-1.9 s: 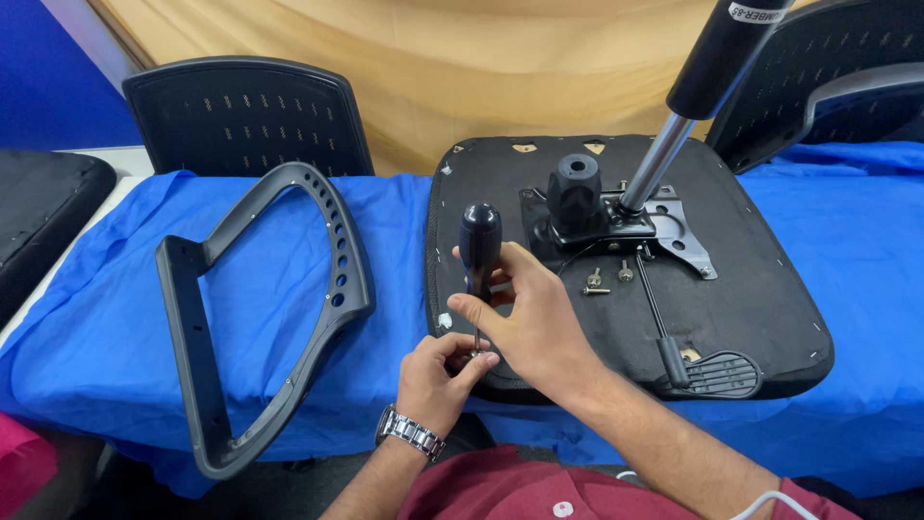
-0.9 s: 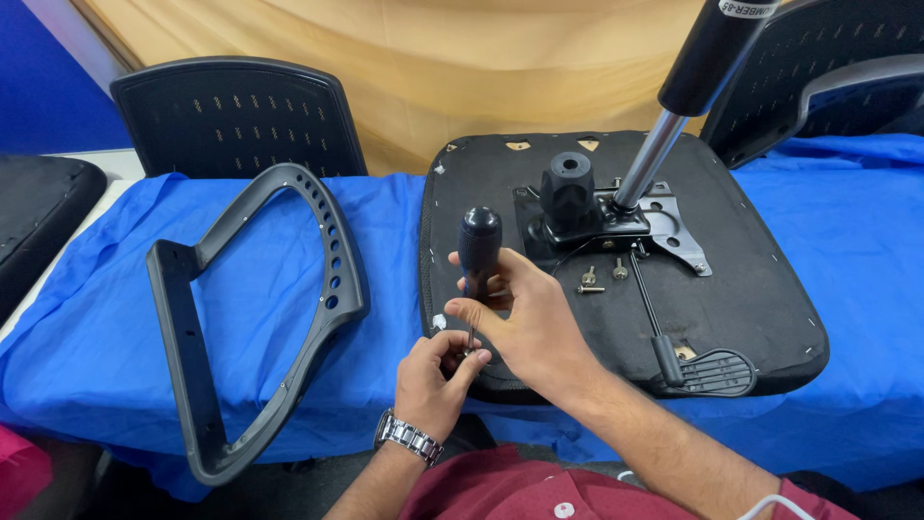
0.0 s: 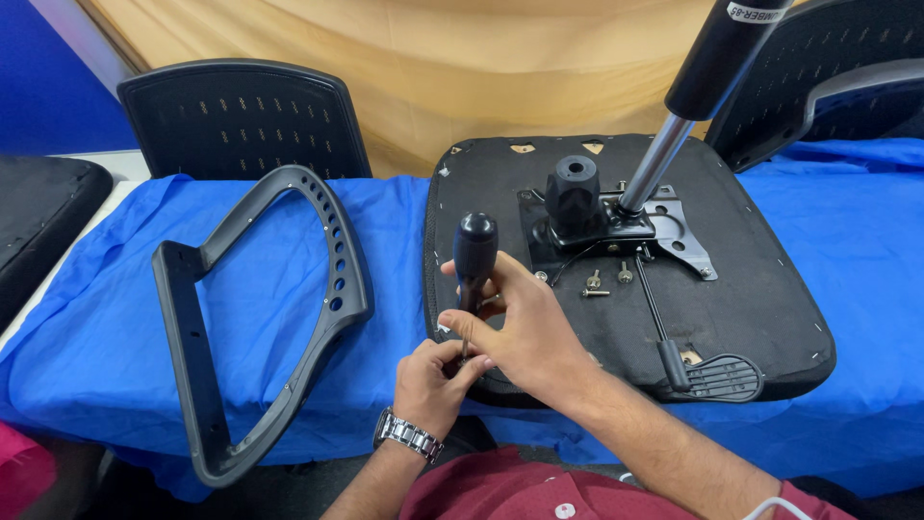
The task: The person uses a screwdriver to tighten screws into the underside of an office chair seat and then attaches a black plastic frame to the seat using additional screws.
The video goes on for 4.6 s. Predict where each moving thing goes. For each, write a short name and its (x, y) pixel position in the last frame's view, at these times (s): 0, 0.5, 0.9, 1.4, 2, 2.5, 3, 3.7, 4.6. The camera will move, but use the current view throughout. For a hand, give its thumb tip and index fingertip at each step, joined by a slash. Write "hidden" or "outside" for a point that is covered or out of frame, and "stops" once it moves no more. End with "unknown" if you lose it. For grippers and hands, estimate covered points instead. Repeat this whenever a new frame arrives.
black-handled screwdriver: (472, 276) (470, 280) (475, 279) (467, 274) (495, 272) (502, 264) (506, 272) (505, 276) (500, 283)
right hand: (448, 322)/(456, 272) (444, 319)/(447, 273) (443, 316)/(444, 263) (453, 311)/(461, 272) (460, 294)/(472, 251) (463, 298)/(481, 258) (463, 313)/(484, 271) (465, 313)/(486, 271) (459, 321)/(474, 270)

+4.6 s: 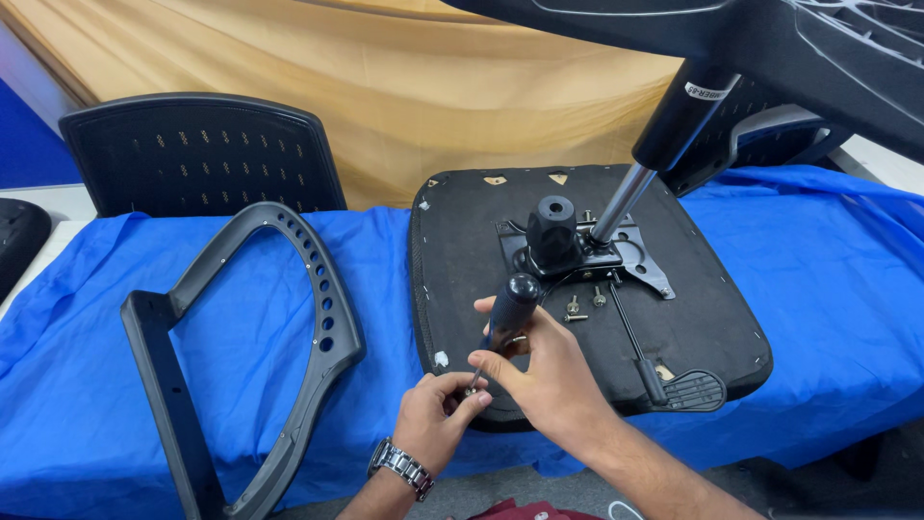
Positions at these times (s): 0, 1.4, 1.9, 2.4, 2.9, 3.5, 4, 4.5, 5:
right hand: (473, 359)/(480, 309) (482, 343)/(494, 305) (477, 349)/(494, 312) (476, 350)/(491, 311) stops

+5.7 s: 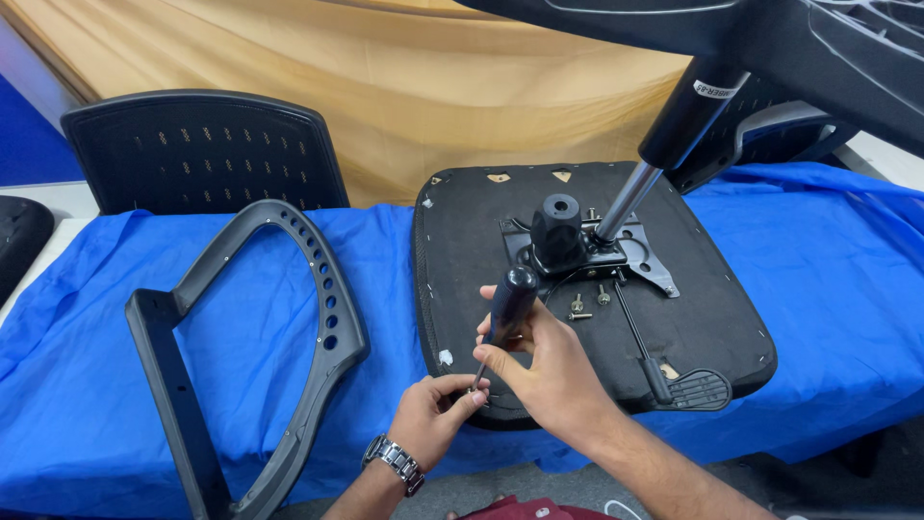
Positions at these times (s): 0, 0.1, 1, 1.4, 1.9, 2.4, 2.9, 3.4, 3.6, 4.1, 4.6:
right hand: (475, 352)/(483, 296) (472, 353)/(482, 300) (467, 365)/(478, 321) (467, 364)/(474, 321) (467, 360)/(477, 307) (471, 357)/(480, 299) (469, 358)/(473, 295) (468, 372)/(474, 321) (468, 365)/(475, 306) (476, 361)/(480, 301) (467, 362)/(482, 297)

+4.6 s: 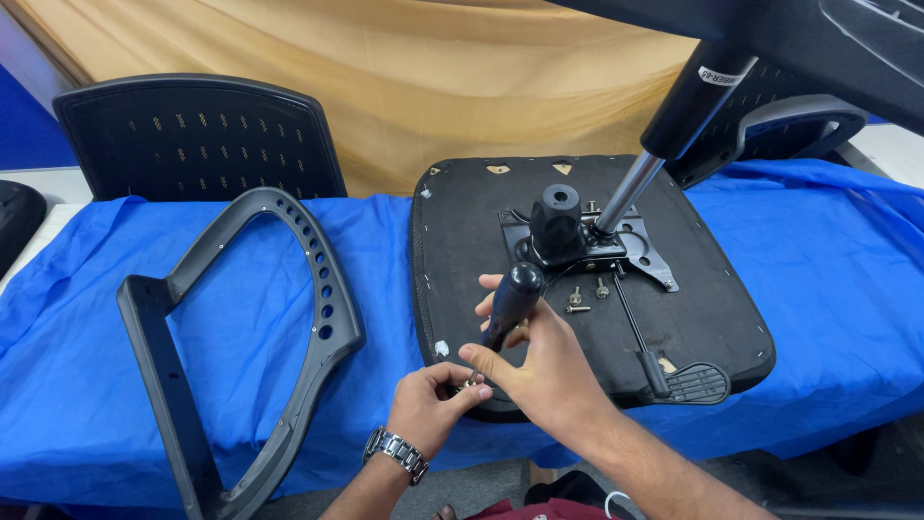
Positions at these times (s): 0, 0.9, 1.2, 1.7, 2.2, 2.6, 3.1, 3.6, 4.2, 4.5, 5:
right hand: (469, 355)/(485, 290) (469, 349)/(484, 281) (475, 343)/(483, 281) (469, 341)/(479, 275) (468, 351)/(482, 291) (473, 340)/(486, 283) (474, 343)/(491, 280) (473, 352)/(484, 295) (466, 355)/(481, 323) (470, 346)/(476, 298) (470, 347)/(486, 295)

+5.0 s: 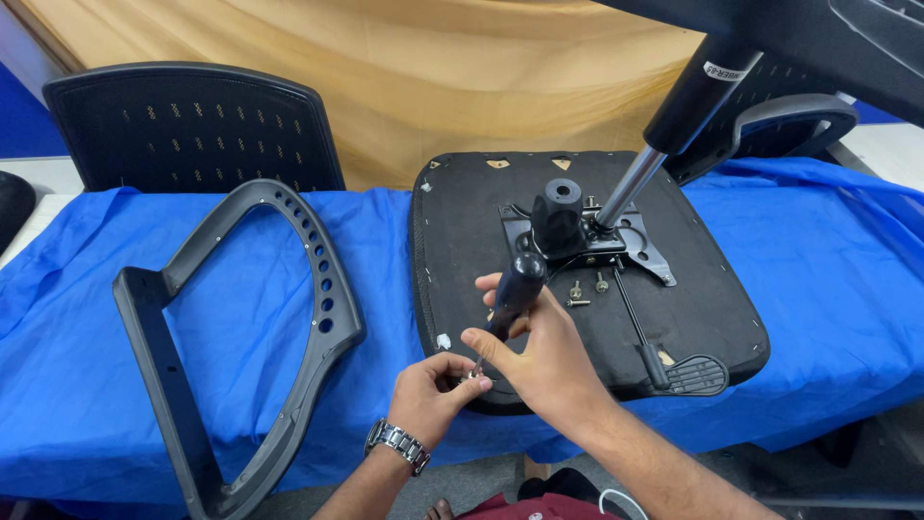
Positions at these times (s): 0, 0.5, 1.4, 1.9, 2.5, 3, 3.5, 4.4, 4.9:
right hand: (473, 341)/(489, 289) (467, 347)/(478, 304) (474, 353)/(483, 304) (474, 343)/(487, 298) (473, 350)/(483, 311) (471, 342)/(478, 299) (471, 343)/(478, 295) (473, 346)/(476, 292) (480, 338)/(484, 284)

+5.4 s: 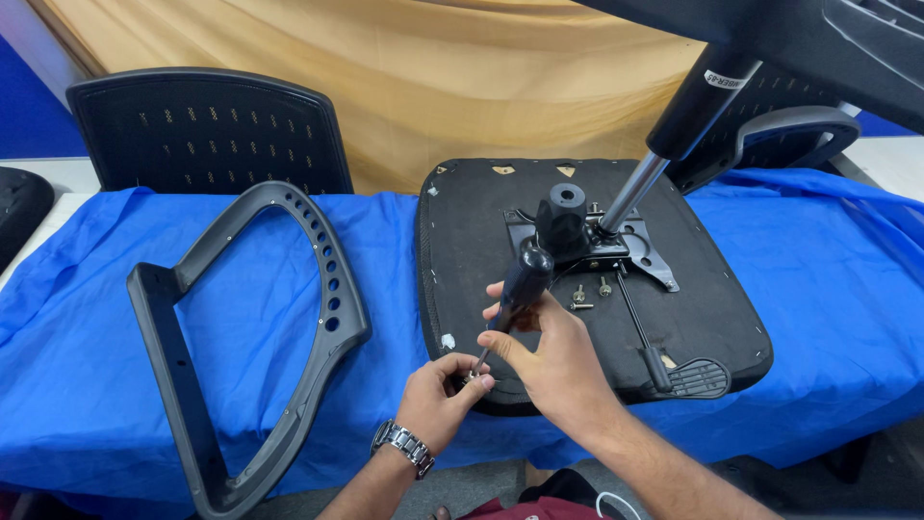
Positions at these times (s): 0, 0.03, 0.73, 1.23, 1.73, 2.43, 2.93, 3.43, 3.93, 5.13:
black-handled screwdriver: (517, 293) (516, 292) (509, 299) (525, 296) (531, 291) (514, 281) (600, 270) (553, 340) (593, 326) (585, 254)
silver screw: (472, 376) (474, 377) (474, 374) (477, 376) (478, 370) (481, 364) (486, 357) (529, 327) (564, 315) (558, 319)
left hand: (492, 383)/(485, 375) (491, 383)/(487, 375) (491, 379)/(481, 371) (495, 379)/(481, 374) (491, 377)/(488, 371) (487, 369)/(488, 360) (494, 360)/(490, 353) (530, 332)/(531, 328) (529, 328)/(513, 286) (515, 305)/(517, 297)
right hand: (482, 339)/(494, 293) (484, 335)/(495, 287) (480, 339)/(485, 297) (485, 331)/(496, 302) (485, 333)/(512, 277) (492, 323)/(505, 276) (555, 294)/(562, 276) (532, 345)/(528, 351) (571, 323)/(569, 322) (554, 255)/(556, 260)

